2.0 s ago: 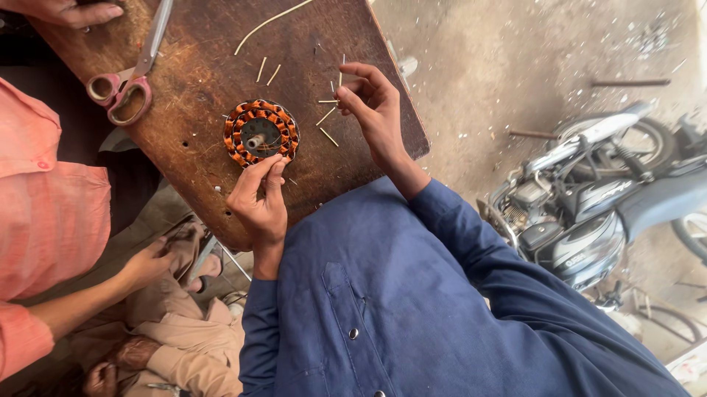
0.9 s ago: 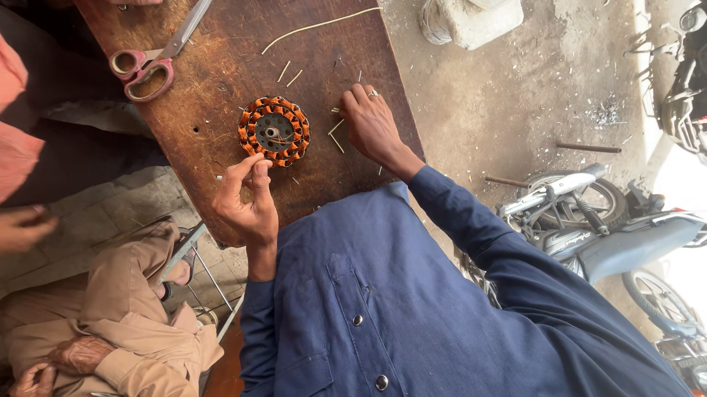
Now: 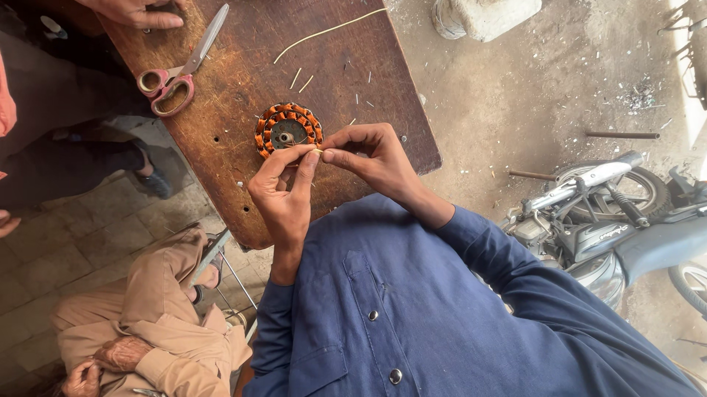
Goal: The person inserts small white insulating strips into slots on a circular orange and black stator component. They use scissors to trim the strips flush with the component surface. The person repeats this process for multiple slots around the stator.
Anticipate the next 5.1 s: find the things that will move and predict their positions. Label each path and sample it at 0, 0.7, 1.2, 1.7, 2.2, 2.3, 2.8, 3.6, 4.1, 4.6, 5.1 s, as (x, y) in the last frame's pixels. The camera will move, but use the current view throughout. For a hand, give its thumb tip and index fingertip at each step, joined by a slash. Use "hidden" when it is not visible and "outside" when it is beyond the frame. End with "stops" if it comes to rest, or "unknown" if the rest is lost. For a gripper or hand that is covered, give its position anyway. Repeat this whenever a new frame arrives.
left hand: (314, 155)/(310, 145) (298, 152)/(298, 147) (298, 151)/(298, 146) (307, 153)/(304, 143) (299, 149)/(298, 144) (298, 149)/(298, 144) (297, 151)/(297, 145) (311, 147)/(311, 141) stops
right hand: (327, 157)/(322, 151) (332, 143)/(317, 155) (326, 159)/(319, 162) (326, 160)/(323, 164) (366, 97)/(362, 94) (357, 116)/(355, 114) (355, 129)/(356, 123) (327, 149)/(325, 143) (326, 153)/(325, 146) (325, 148)/(315, 148) (321, 153)/(318, 153)

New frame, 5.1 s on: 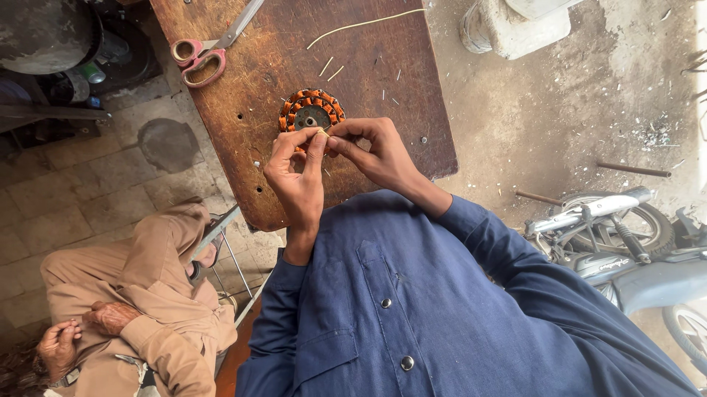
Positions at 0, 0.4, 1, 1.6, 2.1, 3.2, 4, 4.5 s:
pink-handled scissors: (217, 47) (217, 47) (217, 47) (195, 18) (236, 9) (276, 49) (333, 87) (390, 59)
bunch of short white insulating strips: (323, 131) (322, 139) (280, 123) (219, 158) (215, 167) (259, 136) (323, 131) (361, 107)
left hand: (322, 135)/(320, 128) (318, 143)/(316, 130) (273, 146)/(272, 136) (221, 169)/(227, 167) (220, 179)/(226, 175) (260, 149)/(267, 146) (321, 134)/(323, 131) (356, 114)/(353, 102)
right hand: (330, 142)/(326, 142) (329, 148)/(323, 141) (299, 119)/(291, 120) (187, 42)/(157, 28) (273, 32)/(283, 24) (279, 43)/(286, 47) (328, 125)/(336, 93) (368, 107)/(378, 75)

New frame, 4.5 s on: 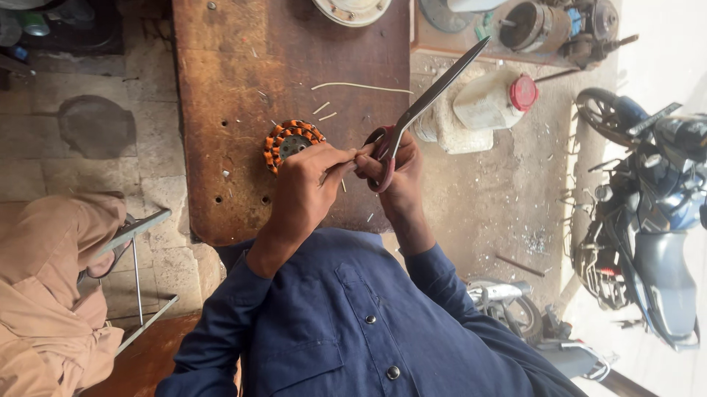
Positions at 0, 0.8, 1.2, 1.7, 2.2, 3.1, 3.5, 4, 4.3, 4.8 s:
pink-handled scissors: (402, 125) (425, 144) (400, 181) (408, 190) (409, 185) (429, 187) (421, 184) (426, 176) (411, 165) (411, 164)
bunch of short white insulating strips: (356, 158) (381, 154) (382, 159) (390, 162) (385, 162) (395, 162) (386, 166) (390, 155) (357, 147) (376, 153)
left hand: (351, 162)/(353, 151) (379, 154)/(376, 151) (392, 156)/(387, 156) (400, 164)/(394, 162) (400, 159)/(395, 160) (406, 161)/(402, 162) (404, 164)/(400, 165) (389, 155)/(391, 154) (355, 140)/(360, 138) (372, 153)/(372, 152)
right hand: (361, 159)/(376, 135) (389, 186)/(396, 161) (381, 236)/(376, 202) (375, 227)/(386, 211) (374, 220)/(391, 215) (388, 230)/(397, 217) (381, 225)/(395, 217) (387, 207)/(397, 196) (396, 191)/(413, 185) (403, 188)/(413, 184)

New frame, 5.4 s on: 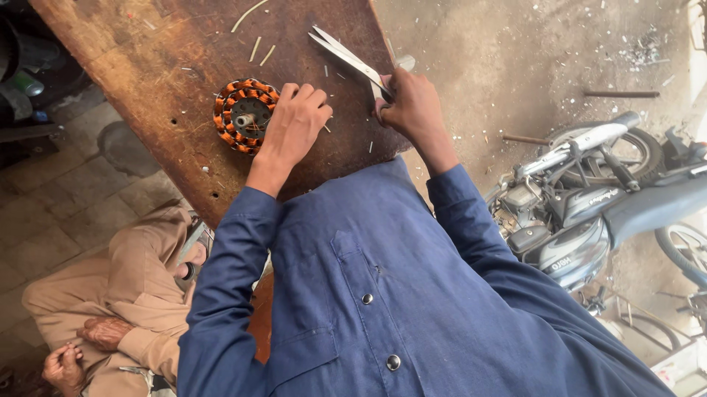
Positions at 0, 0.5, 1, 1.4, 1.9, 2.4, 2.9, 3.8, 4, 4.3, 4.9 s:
pink-handled scissors: (373, 77) (323, 92) (284, 60) (334, 47) (318, 31) (308, 38) (304, 39) (334, 102) (339, 113) (351, 110) (355, 104)
orange and black stator: (246, 116) (239, 115) (249, 90) stops
bunch of short white insulating strips: hidden hidden (286, 85) (274, 77) (276, 84) (279, 91) (275, 89) (260, 80) (282, 87) (302, 95) (312, 83)
left hand: (322, 113)/(320, 117) (290, 108)/(295, 111) (290, 92)/(290, 87) (277, 88)/(279, 81) (280, 96)/(284, 89) (276, 101)/(279, 91) (273, 98)/(276, 88) (256, 83)/(258, 80) (284, 85)/(282, 80) (312, 84)/(309, 81) (323, 78)/(325, 72)
right hand: (381, 101)/(395, 90) (338, 129)/(348, 114) (318, 106)/(332, 96) (330, 86)/(337, 78) (315, 95)/(312, 72) (290, 105)/(296, 82) (282, 110)/(290, 82) (346, 161)/(345, 126) (351, 170)/(357, 141) (355, 163)/(364, 139) (355, 152)/(368, 138)

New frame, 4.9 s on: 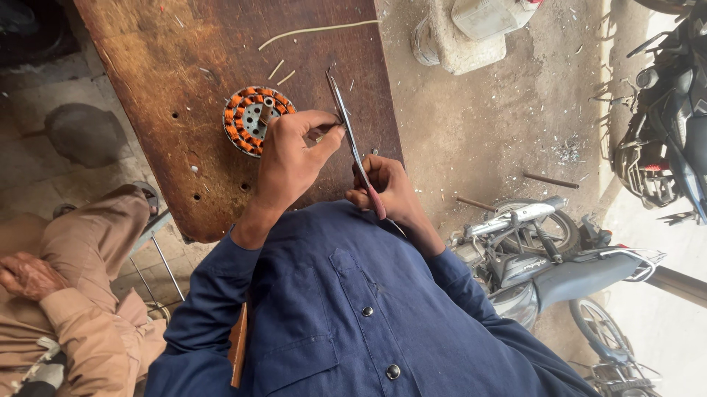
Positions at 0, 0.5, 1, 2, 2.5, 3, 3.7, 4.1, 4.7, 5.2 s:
pink-handled scissors: (355, 152) (380, 115) (377, 127) (328, 118) stops
orange and black stator: (258, 121) (258, 121) (258, 121) (258, 121) (258, 121) (248, 121) (243, 122) (240, 126) stops
bunch of short white insulating strips: (329, 128) (346, 139) (330, 139) (293, 140) (266, 174) (299, 151) (318, 148) stops
left hand: (341, 127)/(341, 121) (349, 140)/(345, 135) (346, 137)/(344, 134) (289, 146)/(288, 139) (269, 185)/(256, 167) (254, 115)/(233, 112) (232, 119)/(230, 117) (225, 126)/(225, 125) (183, 144)/(189, 149) (254, 135)/(248, 130)
right hand: (347, 193)/(360, 183) (354, 141)/(368, 132) (352, 141)/(371, 135) (300, 145)/(294, 141) (274, 168)/(271, 170) (307, 145)/(306, 146) (328, 140)/(325, 141) stops

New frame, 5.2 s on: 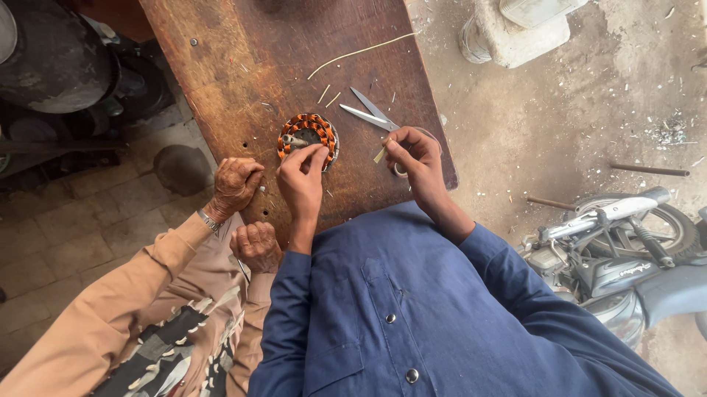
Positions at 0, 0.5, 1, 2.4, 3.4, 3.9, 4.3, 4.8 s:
bunch of short white insulating strips: (381, 153) (380, 151) (383, 152) (359, 140) (347, 127) (365, 117) stops
left hand: (323, 149)/(318, 145) (315, 138)/(311, 136) (237, 157)/(238, 151) (327, 141)/(328, 138) (346, 140)/(340, 139) (336, 140)/(335, 144) (314, 134)/(319, 133) (302, 175)/(293, 166)
right hand: (389, 144)/(386, 147) (388, 141)/(385, 144) (394, 143)/(389, 146) (369, 127)/(362, 128) (351, 134)/(344, 130) (365, 124)/(359, 126) stops

